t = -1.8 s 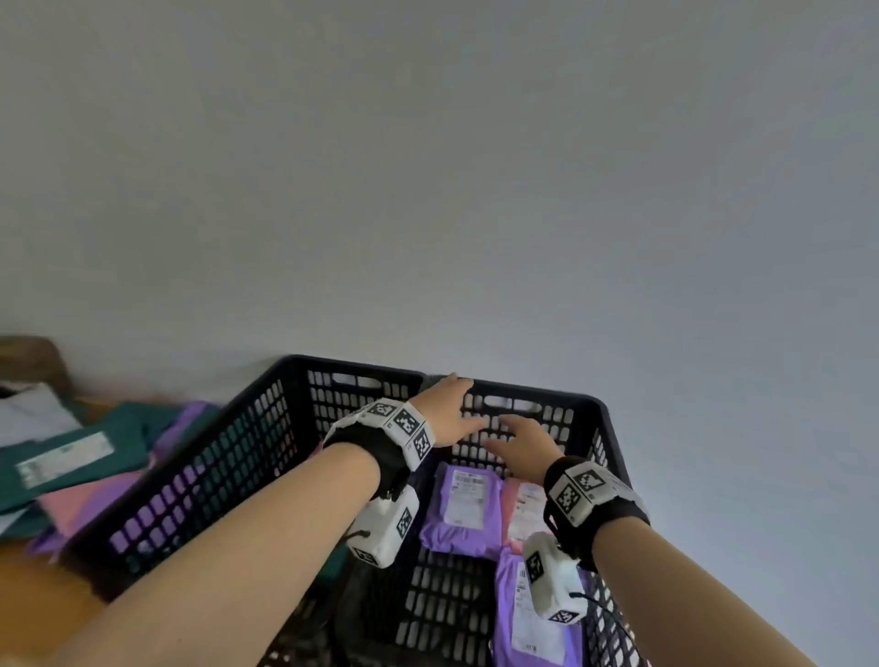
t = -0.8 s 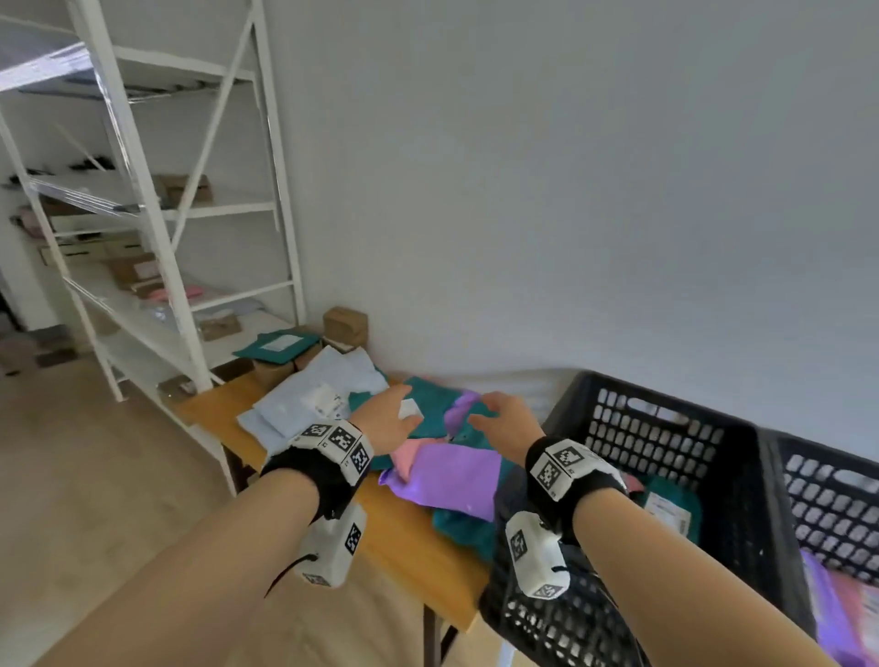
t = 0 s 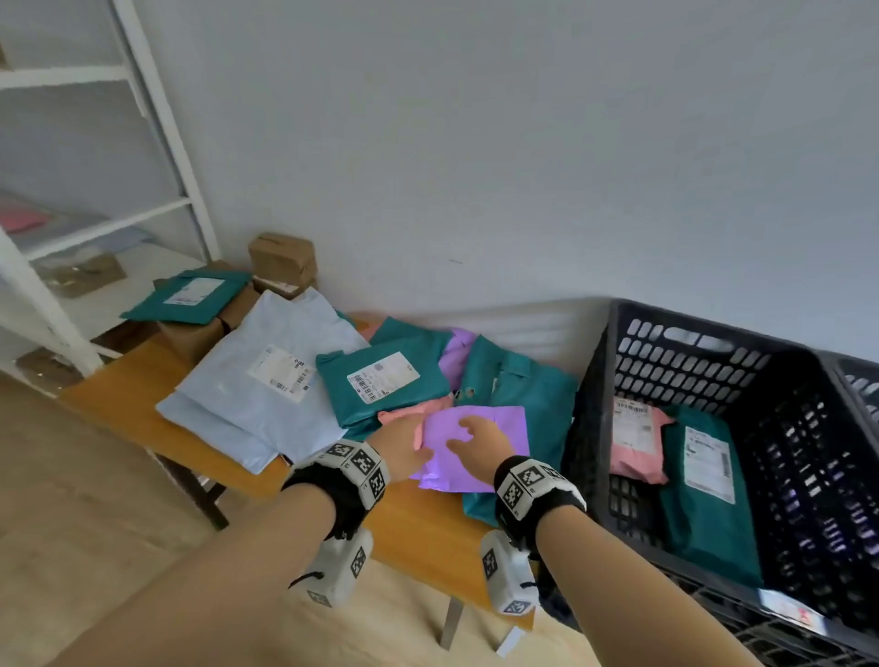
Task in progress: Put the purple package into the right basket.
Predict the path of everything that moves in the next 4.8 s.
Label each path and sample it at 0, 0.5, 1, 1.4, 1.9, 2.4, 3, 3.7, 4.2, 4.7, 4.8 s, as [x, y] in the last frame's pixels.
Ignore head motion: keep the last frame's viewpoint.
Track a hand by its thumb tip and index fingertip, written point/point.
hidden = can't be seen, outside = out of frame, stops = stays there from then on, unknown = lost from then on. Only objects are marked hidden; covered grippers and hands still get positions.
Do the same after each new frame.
purple package: [467, 443] [470, 437] [470, 441] [473, 442] [476, 427] [478, 370] [445, 319] [394, 222] [330, 186] [310, 173] [313, 174]
left hand: [427, 446]/[426, 417] [434, 457]/[441, 409] [433, 500]/[459, 439] [420, 469]/[456, 443] [441, 440]/[447, 439] [463, 339]/[463, 349] [446, 254]/[450, 264] [356, 238]/[356, 210] [291, 193]/[294, 164] [270, 179]/[273, 150] [274, 180]/[278, 149]
right hand: [451, 439]/[461, 420] [472, 435]/[482, 423] [487, 458]/[527, 444] [488, 467]/[534, 464] [504, 455]/[532, 448] [504, 356]/[503, 378] [482, 329]/[476, 325] [425, 239]/[426, 231] [371, 209]/[377, 173] [355, 198]/[360, 159] [358, 200]/[363, 161]

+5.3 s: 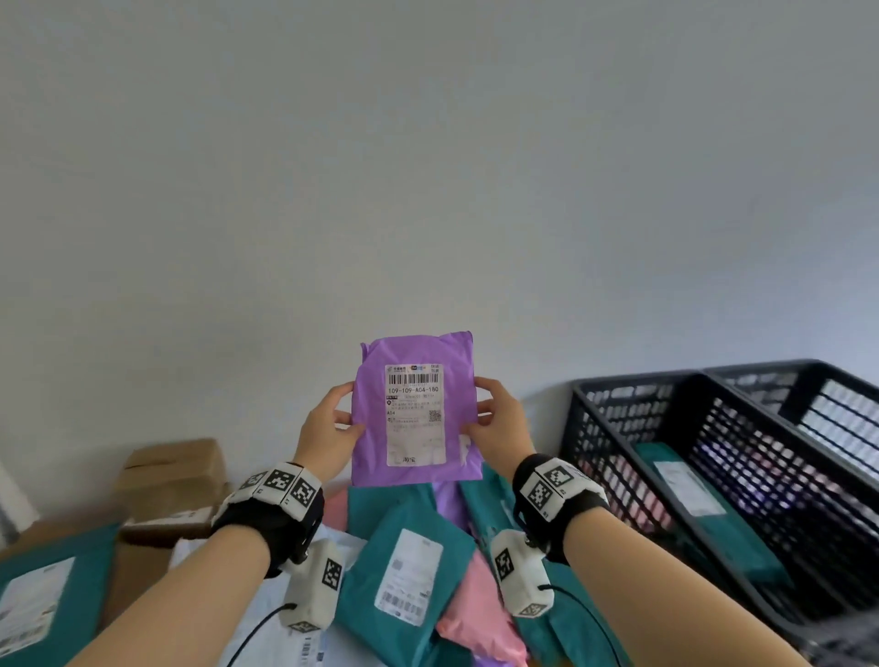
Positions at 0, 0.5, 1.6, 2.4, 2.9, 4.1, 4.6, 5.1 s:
purple package: [415, 408] [670, 485] outside outside outside [867, 507] [851, 529] [843, 529]
left hand: [360, 424]/[361, 386] [554, 466]/[559, 427] outside outside [843, 412]/[813, 393] [799, 494]/[766, 476] [814, 525]/[769, 498] [866, 554]/[800, 501]
right hand: [464, 423]/[467, 385] [675, 505]/[680, 461] outside outside outside [850, 509]/[830, 505] [844, 531]/[830, 533] [842, 526]/[805, 484]

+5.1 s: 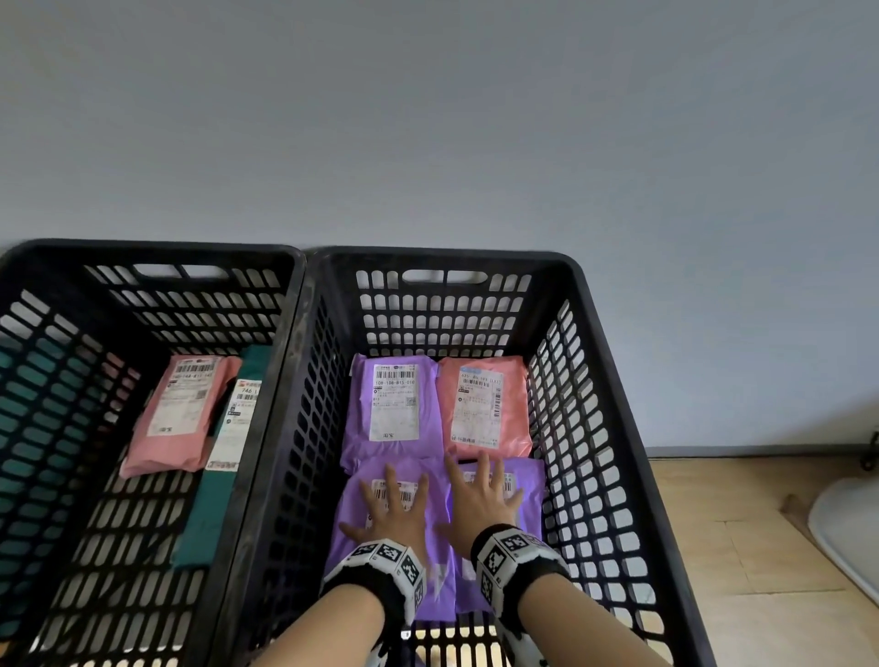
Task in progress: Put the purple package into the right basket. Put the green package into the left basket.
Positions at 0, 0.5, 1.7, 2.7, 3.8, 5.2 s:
purple package: [396, 539] [395, 543] [386, 660] hidden hidden hidden
left hand: [437, 565]/[424, 472] [427, 570]/[432, 483] [370, 372]/[332, 267] unknown
right hand: [439, 521]/[451, 450] [441, 547]/[446, 464] [380, 346]/[412, 293] outside outside outside

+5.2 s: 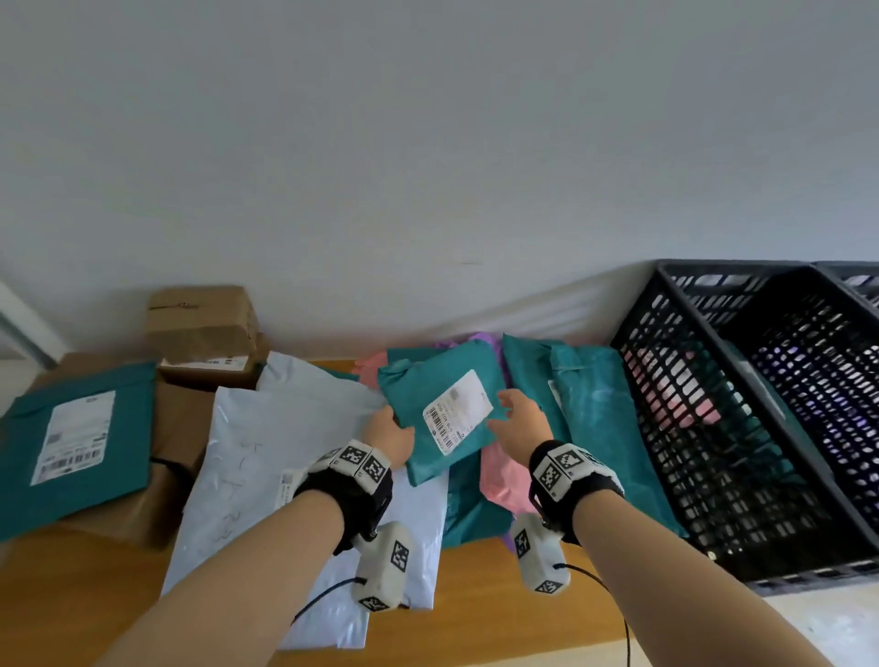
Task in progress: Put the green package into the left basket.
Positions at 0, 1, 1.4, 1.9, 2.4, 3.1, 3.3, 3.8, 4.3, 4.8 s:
green package: [445, 407] [373, 322] [354, 303] [380, 269] [379, 243] [379, 230] [379, 246] [410, 343] [507, 482] [672, 558]
left hand: [408, 429]/[405, 419] [318, 260]/[316, 263] [301, 229]/[299, 231] [318, 249]/[276, 165] [335, 261]/[314, 174] [339, 250]/[306, 151] [345, 269]/[309, 173] [386, 389]/[363, 298] [481, 555]/[471, 450] [694, 658]/[693, 533]
right hand: [491, 421]/[499, 395] [418, 298]/[413, 289] [392, 292]/[388, 276] [418, 260]/[420, 248] [425, 223]/[439, 178] [429, 228]/[447, 160] [434, 246]/[449, 182] [475, 370]/[493, 307] [592, 566]/[625, 491] outside

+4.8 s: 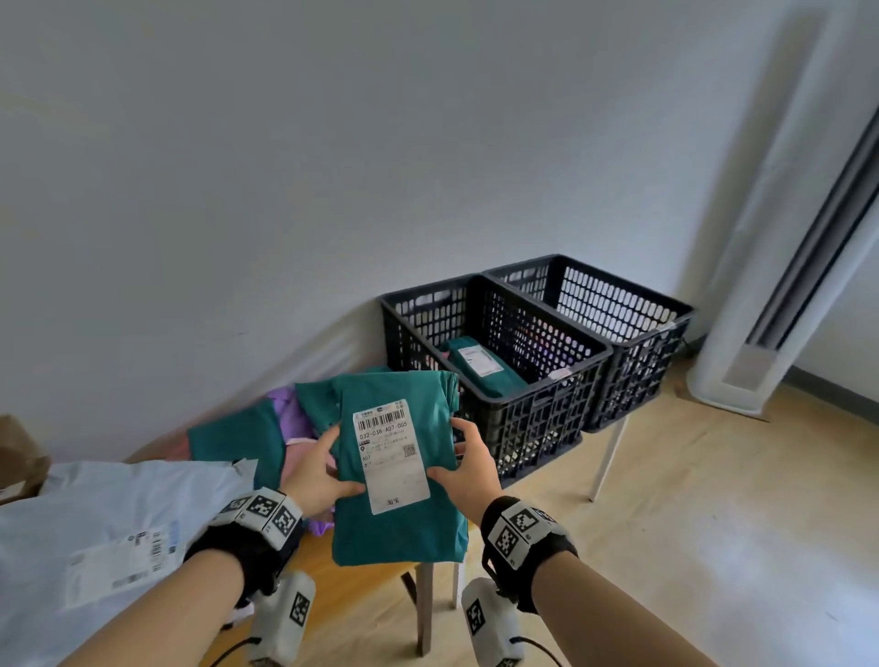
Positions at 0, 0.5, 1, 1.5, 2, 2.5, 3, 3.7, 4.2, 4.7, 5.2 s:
green package: [397, 466] [652, 391] [676, 284] [577, 248] [530, 267] [514, 299] [505, 317] [501, 353] [498, 364] [495, 368] [487, 383]
left hand: [364, 491]/[350, 423] [532, 420]/[499, 369] [561, 321]/[554, 301] [509, 290]/[506, 281] [479, 316]/[460, 314] [467, 343]/[440, 344] [466, 369]/[429, 334] [466, 404]/[428, 390] unknown
right hand: [433, 467]/[449, 418] [581, 404]/[588, 362] [597, 309]/[594, 281] [542, 283]/[535, 264] [505, 307]/[496, 292] [484, 345]/[478, 315] [487, 366]/[475, 337] [498, 391]/[469, 371] [497, 411]/[469, 389] [498, 403]/[475, 396] [505, 417]/[470, 400]

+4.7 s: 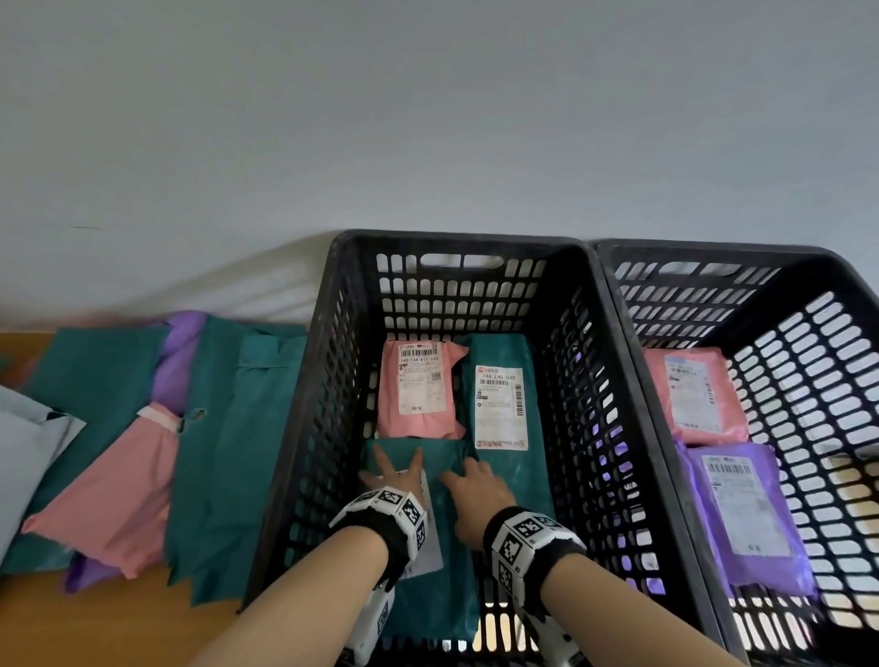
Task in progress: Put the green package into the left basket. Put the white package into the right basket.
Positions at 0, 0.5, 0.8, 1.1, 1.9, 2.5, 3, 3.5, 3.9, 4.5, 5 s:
green package: [423, 539] [418, 529] [416, 531] [402, 544] [402, 544] hidden hidden hidden hidden hidden hidden
white package: [27, 454] [27, 454] [27, 454] [27, 454] [27, 454] [27, 454] [27, 454] [27, 454] [27, 454] outside outside
left hand: [427, 514]/[411, 450] [426, 525]/[430, 460] [426, 501]/[429, 451] [421, 454]/[414, 420] [359, 283]/[340, 228] outside outside outside outside outside outside
right hand: [464, 521]/[445, 475] [466, 548]/[442, 469] [469, 517]/[451, 467] [465, 454]/[457, 430] [356, 293]/[375, 238] outside outside outside outside outside outside

